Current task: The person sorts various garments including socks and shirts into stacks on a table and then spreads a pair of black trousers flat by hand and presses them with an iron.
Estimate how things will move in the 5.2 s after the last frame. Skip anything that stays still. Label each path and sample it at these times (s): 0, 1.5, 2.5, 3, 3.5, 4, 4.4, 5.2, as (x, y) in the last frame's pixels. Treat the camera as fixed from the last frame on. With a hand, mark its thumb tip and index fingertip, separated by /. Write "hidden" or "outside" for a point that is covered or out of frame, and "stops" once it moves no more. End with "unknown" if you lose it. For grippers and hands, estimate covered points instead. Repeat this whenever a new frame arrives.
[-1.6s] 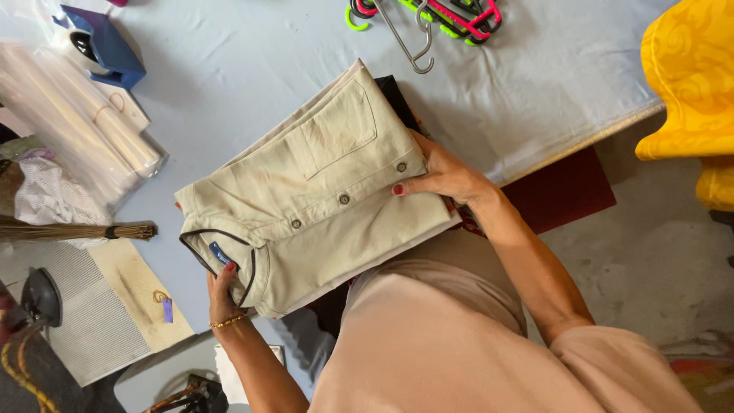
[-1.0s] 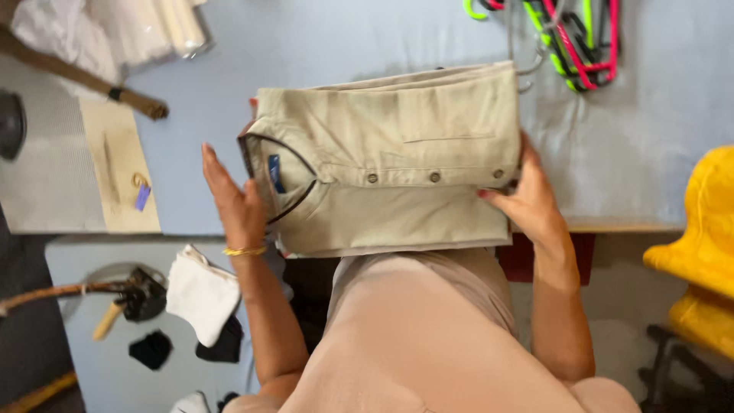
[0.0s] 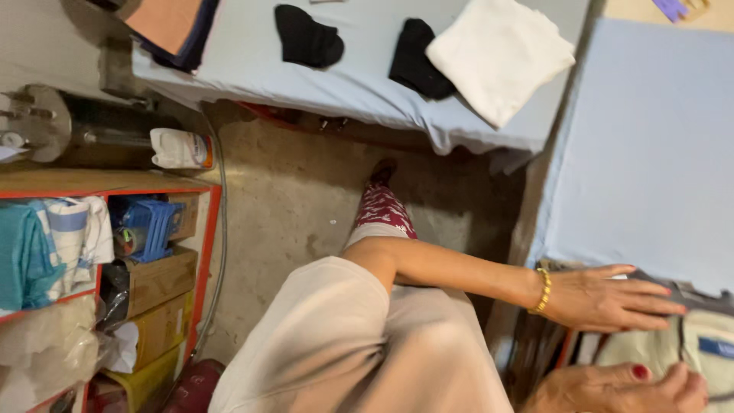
folded white garment: (500, 55) outside (720, 412) (718, 412) (721, 410) outside outside outside
left hand: (628, 328)/(668, 326) (690, 329)/outside (697, 358)/outside (699, 366)/outside (680, 341)/(673, 321) (707, 321)/(666, 352) outside outside

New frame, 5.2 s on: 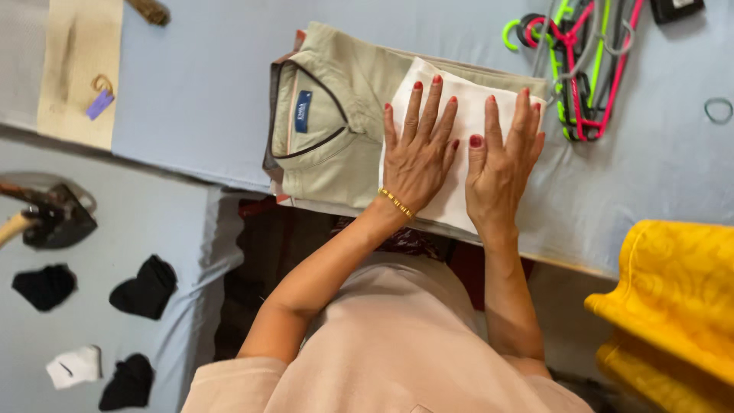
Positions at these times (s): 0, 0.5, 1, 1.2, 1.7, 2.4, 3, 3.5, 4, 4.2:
stack of folded underwear with tan pair on top: outside outside outside outside outside outside outside (263, 284) (368, 112) (362, 128)
left hand: (451, 142)/(448, 97) (421, 134)/(414, 106) (180, 362)/(168, 363) outside outside outside outside (174, 232)/(228, 221) (306, 51)/(332, 42) (303, 75)/(314, 54)
right hand: (478, 142)/(491, 108) (431, 136)/(439, 104) (159, 362)/(147, 353) (151, 402)/(145, 388) outside outside outside (284, 331)/(300, 277) (372, 160)/(398, 120) (367, 171)/(384, 135)

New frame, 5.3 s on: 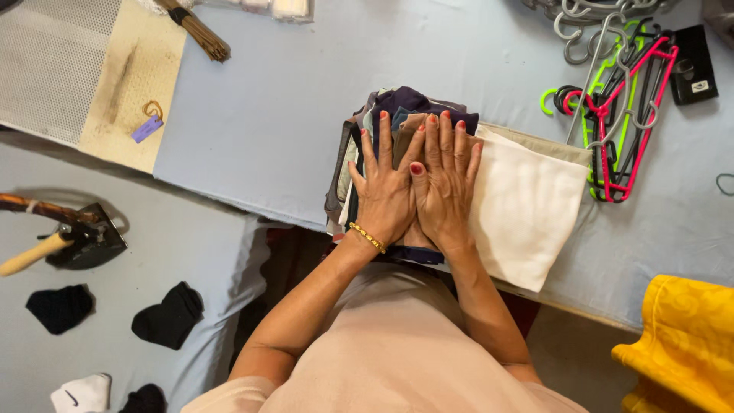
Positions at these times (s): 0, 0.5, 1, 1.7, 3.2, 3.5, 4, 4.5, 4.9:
folded black socks: (170, 318) (170, 318) (170, 318) (183, 315) (67, 300) (80, 307) (108, 286) (523, 264) (517, 202)
folded black socks: (143, 400) (143, 400) (143, 400) (179, 384) (113, 370) (134, 358) (91, 295) (259, 219) (348, 190)
folded black socks: (60, 307) (60, 307) (60, 307) (60, 307) (72, 311) (76, 317) (90, 256) (488, 212) (484, 174)
folded white Nike socks: (80, 396) (80, 396) (80, 396) (80, 396) (72, 397) (94, 379) (28, 295) (220, 178) (323, 131)
left hand: (425, 165)/(424, 123) (384, 147)/(358, 109) (229, 225)/(211, 215) (160, 399)/(167, 408) (93, 388)/(100, 383) (113, 368)/(112, 378) (61, 310)/(57, 305) (221, 227)/(225, 198) (315, 185)/(321, 164)
right hand: (412, 162)/(432, 117) (428, 192)/(457, 139) (254, 259)/(254, 231) (185, 315)/(167, 300) (70, 307)/(54, 284) (83, 311)/(76, 293) (118, 301)/(114, 260) (499, 276)/(535, 227) (514, 199)/(526, 175)

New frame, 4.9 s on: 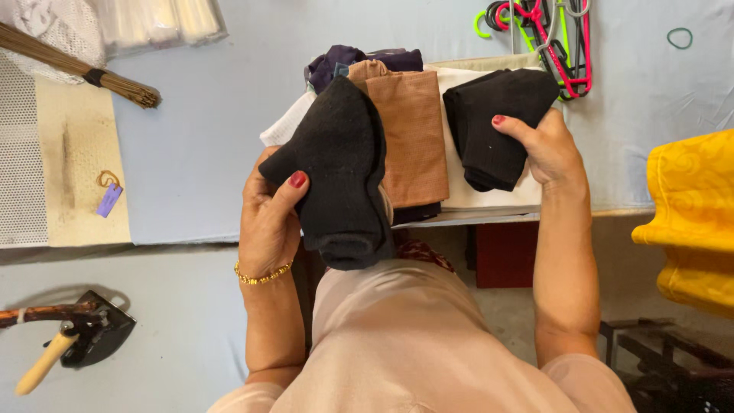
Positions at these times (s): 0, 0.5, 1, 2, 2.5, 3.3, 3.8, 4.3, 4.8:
stack of folded shirts with beige shirt on top: (476, 213) (476, 213) (476, 213) (476, 213) (476, 213) (431, 148) (443, 157) (435, 160) (423, 145)
folded white garment: (476, 172) (476, 172) (476, 172) (476, 172) (476, 172) (533, 123) (529, 114) (537, 119) (514, 83)
stack of folded underwear with tan pair on top: (401, 132) (401, 132) (401, 132) (401, 132) (401, 132) (385, 141) (407, 153) (389, 162) (364, 153)
folded black socks: (502, 126) (498, 126) (542, 120) (544, 111) (544, 111) (527, 123) (541, 130) (534, 139) (521, 121)
folded black socks: (335, 172) (384, 123) (495, 108) (483, 136) (496, 118) (469, 146) (487, 156) (471, 164) (458, 153)
folded black socks: (461, 112) (463, 98) hidden hidden hidden hidden hidden hidden hidden
folded white Nike socks: (287, 120) (338, 74) (468, 50) (535, 139) (524, 145) (513, 152) (524, 158) (515, 168) (497, 153)
left hand: (300, 177)/(298, 155) (342, 134)/(340, 113) (453, 115)/(449, 97) (469, 117)/(445, 84) (497, 141)/(490, 88) (290, 153)/(303, 165) (344, 138)/(357, 151) (340, 151)/(352, 162) (310, 128)/(324, 135)
right hand: (499, 125)/(502, 98) (487, 126)/(502, 99) (505, 154)/(529, 115) (507, 143)/(520, 97) (492, 155)/(506, 100) (508, 96)/(491, 93) (483, 93)/(467, 95) (500, 104)/(487, 103) (458, 89)/(448, 88)

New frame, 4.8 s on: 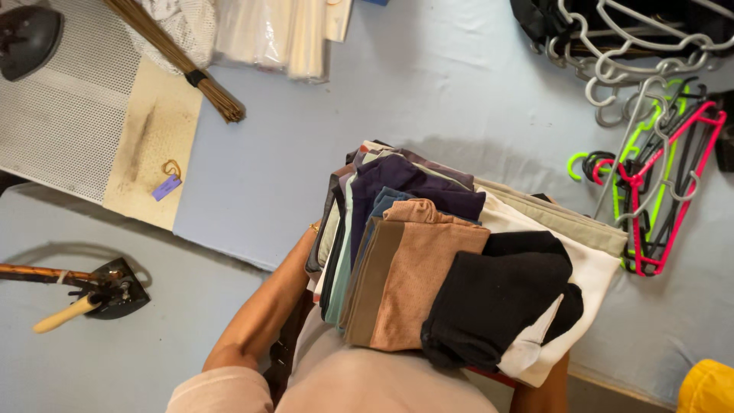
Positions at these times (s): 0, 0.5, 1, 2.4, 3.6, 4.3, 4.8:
stack of folded shirts with beige shirt on top: (464, 264) (423, 139) (418, 114) (382, 144) stops
folded white garment: (579, 287) (537, 157) (521, 145) (499, 140) stops
stack of folded underwear with tan pair on top: (407, 270) (354, 122) (363, 87) (354, 85) stops
folded black socks: (569, 307) (527, 163) (519, 135) (491, 134) stops
folded black socks: (495, 301) (450, 160) (447, 126) (443, 109) stops
folded white Nike socks: (533, 338) (486, 182) (483, 147) (482, 133) stops
grey plastic hanger: hidden hidden hidden (639, 19) outside (703, 398) (586, 365)
dark charcoal trousers: (619, 25) (619, 25) (619, 25) (619, 25) outside (624, 199) (585, 219)
black trousers on hangers: (550, 34) (550, 34) (550, 34) (550, 34) outside (651, 247) (622, 261)
left hand: (363, 184)/(374, 192) (330, 99)/(342, 107) (338, 73)/(347, 81) (462, 88)/(460, 34) (463, 89)/(462, 34) (626, 205)/(577, 151) (518, 323)/(519, 307)
right hand: (522, 261)/(512, 251) (488, 107)/(482, 97) (477, 78)/(480, 66) (605, 61)/(583, 76) outside outside (559, 359)/(553, 345)

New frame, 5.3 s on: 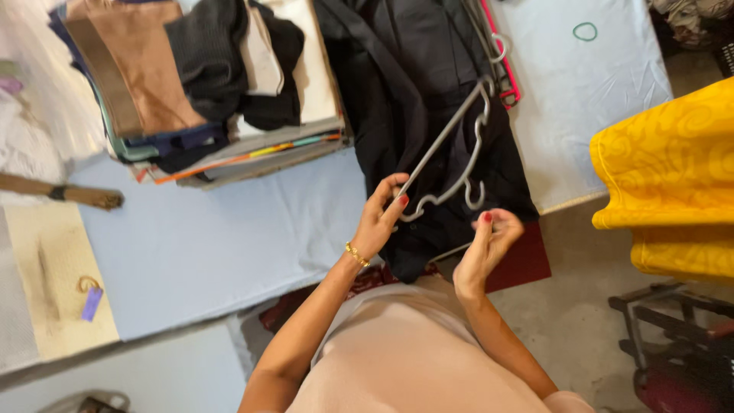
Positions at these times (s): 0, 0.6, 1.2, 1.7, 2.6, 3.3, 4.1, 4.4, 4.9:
grey plastic hanger: (450, 155) (498, 189) (504, 168) (536, 74) (587, 74) (572, 93) stops
dark charcoal trousers: (407, 109) (453, 123) (454, 117) (423, 128) (429, 136) (440, 144) outside (168, 361) (204, 256)
left hand: (409, 200)/(410, 181) (459, 149)/(422, 93) (468, 137)/(467, 112) (457, 192)/(450, 170) (424, 170)/(375, 166) (411, 190)/(381, 172) outside/(257, 363) (154, 358)/(154, 335) (235, 241)/(203, 236)
right hand: (485, 208)/(500, 200) (544, 253)/(541, 216) (540, 197)/(533, 177) (548, 118)/(548, 110) (592, 79)/(590, 79) (481, 200)/(460, 177) outside (120, 329)/(95, 327) (367, 185)/(363, 180)

